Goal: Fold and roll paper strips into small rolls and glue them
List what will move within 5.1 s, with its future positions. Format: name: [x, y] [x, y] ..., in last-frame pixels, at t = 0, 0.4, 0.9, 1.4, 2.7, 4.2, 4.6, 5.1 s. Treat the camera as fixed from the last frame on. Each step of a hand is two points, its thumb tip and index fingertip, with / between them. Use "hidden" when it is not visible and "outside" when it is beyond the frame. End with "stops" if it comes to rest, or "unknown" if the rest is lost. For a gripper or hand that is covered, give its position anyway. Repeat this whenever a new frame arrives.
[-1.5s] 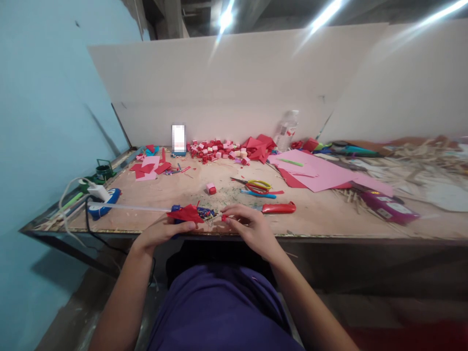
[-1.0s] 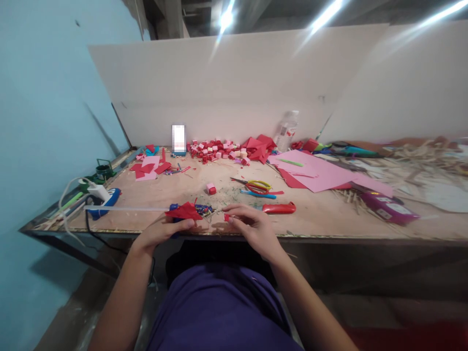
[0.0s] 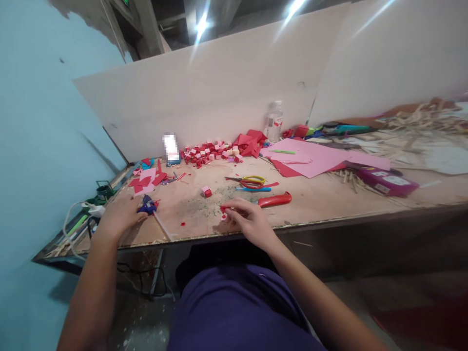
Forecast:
pink and red paper roll: [206, 192] [206, 191] [206, 211] [210, 213] [210, 218] stops
small red paper piece: [224, 211] [222, 210] [224, 207] [221, 212] [218, 217] stops
left hand: [146, 209]/[143, 203] [212, 196]/[207, 189] [213, 212]/[216, 204] [218, 219]/[217, 204] [221, 222]/[218, 218] [218, 222]/[219, 215] [217, 220]/[214, 215] [217, 220]/[215, 216]
right hand: [225, 208]/[220, 210] [224, 210]/[219, 209] [225, 207]/[224, 203] [223, 212]/[224, 212] [222, 215]/[220, 216] [219, 218]/[217, 211] [224, 215]/[222, 217] [220, 216]/[219, 218]

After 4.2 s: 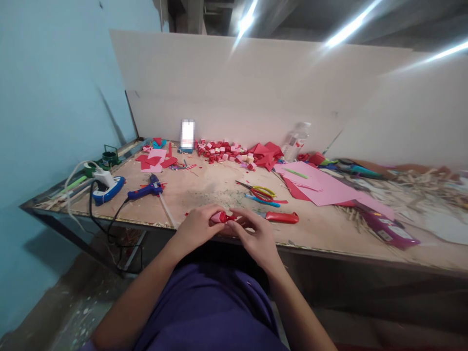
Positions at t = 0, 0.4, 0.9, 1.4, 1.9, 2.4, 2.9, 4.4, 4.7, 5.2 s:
left hand: [225, 223]/[228, 216] [225, 221]/[223, 215] [224, 221]/[224, 216] [223, 221]/[225, 216] [223, 222]/[227, 216] [221, 221]/[225, 214] [218, 219]/[229, 206] [220, 223]/[233, 211] stops

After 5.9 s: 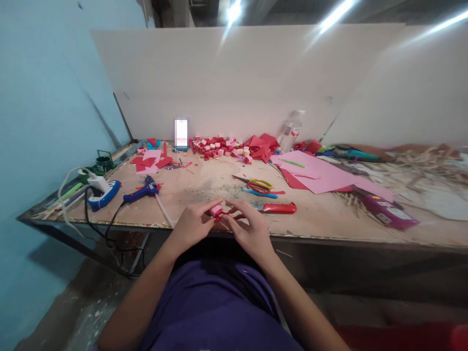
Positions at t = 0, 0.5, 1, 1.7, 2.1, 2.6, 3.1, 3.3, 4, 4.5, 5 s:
pink and red paper roll: [217, 211] [220, 212] [218, 212] [221, 215] [223, 216] [215, 213] [222, 221] [222, 221] [222, 221] [222, 221] [219, 215]
blue pen: [262, 194] [262, 194] [262, 194] [262, 194] [252, 192] [247, 190] [223, 215] [227, 215] [227, 215] [239, 202] [253, 204]
left hand: [216, 216]/[225, 201] [218, 218]/[228, 204] [222, 218]/[226, 201] [224, 222]/[227, 205] [225, 225]/[231, 206] [224, 212]/[226, 197] [219, 209]/[219, 216] [220, 209]/[218, 217] [217, 210]/[218, 216] [205, 199]/[206, 197] [222, 217]/[217, 199]
right hand: [225, 214]/[223, 203] [225, 214]/[224, 203] [225, 214]/[224, 202] [267, 191]/[264, 188] [253, 193]/[249, 189] [243, 190]/[240, 187] [223, 214]/[224, 217] [221, 215]/[223, 210] [222, 217]/[223, 214] [231, 207]/[232, 196] [253, 212]/[245, 211]

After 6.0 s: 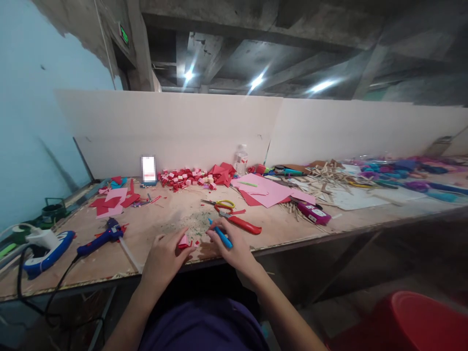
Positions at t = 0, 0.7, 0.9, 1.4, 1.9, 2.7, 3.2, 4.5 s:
pink and red paper roll: [183, 242] [186, 252] [184, 251] [182, 249] [183, 252] [192, 242] stops
blue pen: [222, 235] [208, 243] [208, 243] [209, 242] [211, 242] [219, 233] [216, 235] [216, 239]
left hand: [188, 244]/[189, 229] [198, 254]/[189, 219] [197, 253]/[185, 219] [198, 258]/[189, 226] [201, 263]/[192, 223] [201, 256]/[192, 218] [195, 252]/[194, 229] [198, 252]/[194, 237]
right hand: [209, 231]/[209, 232] [194, 251]/[187, 243] [195, 250]/[188, 242] [193, 251]/[187, 239] [194, 253]/[190, 238] [202, 239]/[200, 225] [201, 239]/[198, 227] [202, 243]/[198, 233]

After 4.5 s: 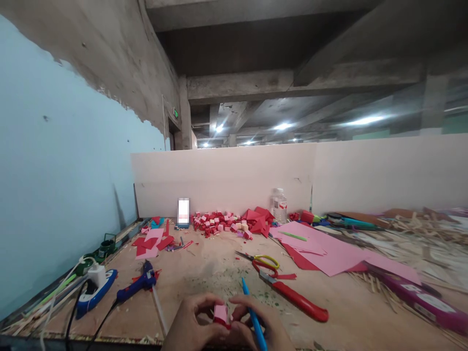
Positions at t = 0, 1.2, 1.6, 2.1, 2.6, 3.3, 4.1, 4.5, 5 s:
pink and red paper roll: [221, 315] [215, 307] [215, 311] [210, 302] [209, 304] [211, 309] stops
blue pen: [254, 320] [251, 316] [249, 315] [257, 313] [242, 313] [238, 317] stops
left hand: [230, 335]/[225, 308] [213, 324]/[222, 299] [217, 324]/[224, 301] [212, 314]/[215, 290] [210, 314]/[214, 296] [211, 317]/[218, 301] stops
right hand: [235, 321]/[230, 304] [229, 316]/[226, 300] [229, 317]/[225, 301] [238, 294]/[225, 292] [224, 304]/[223, 302] [219, 309]/[218, 312] [219, 310]/[219, 315] stops

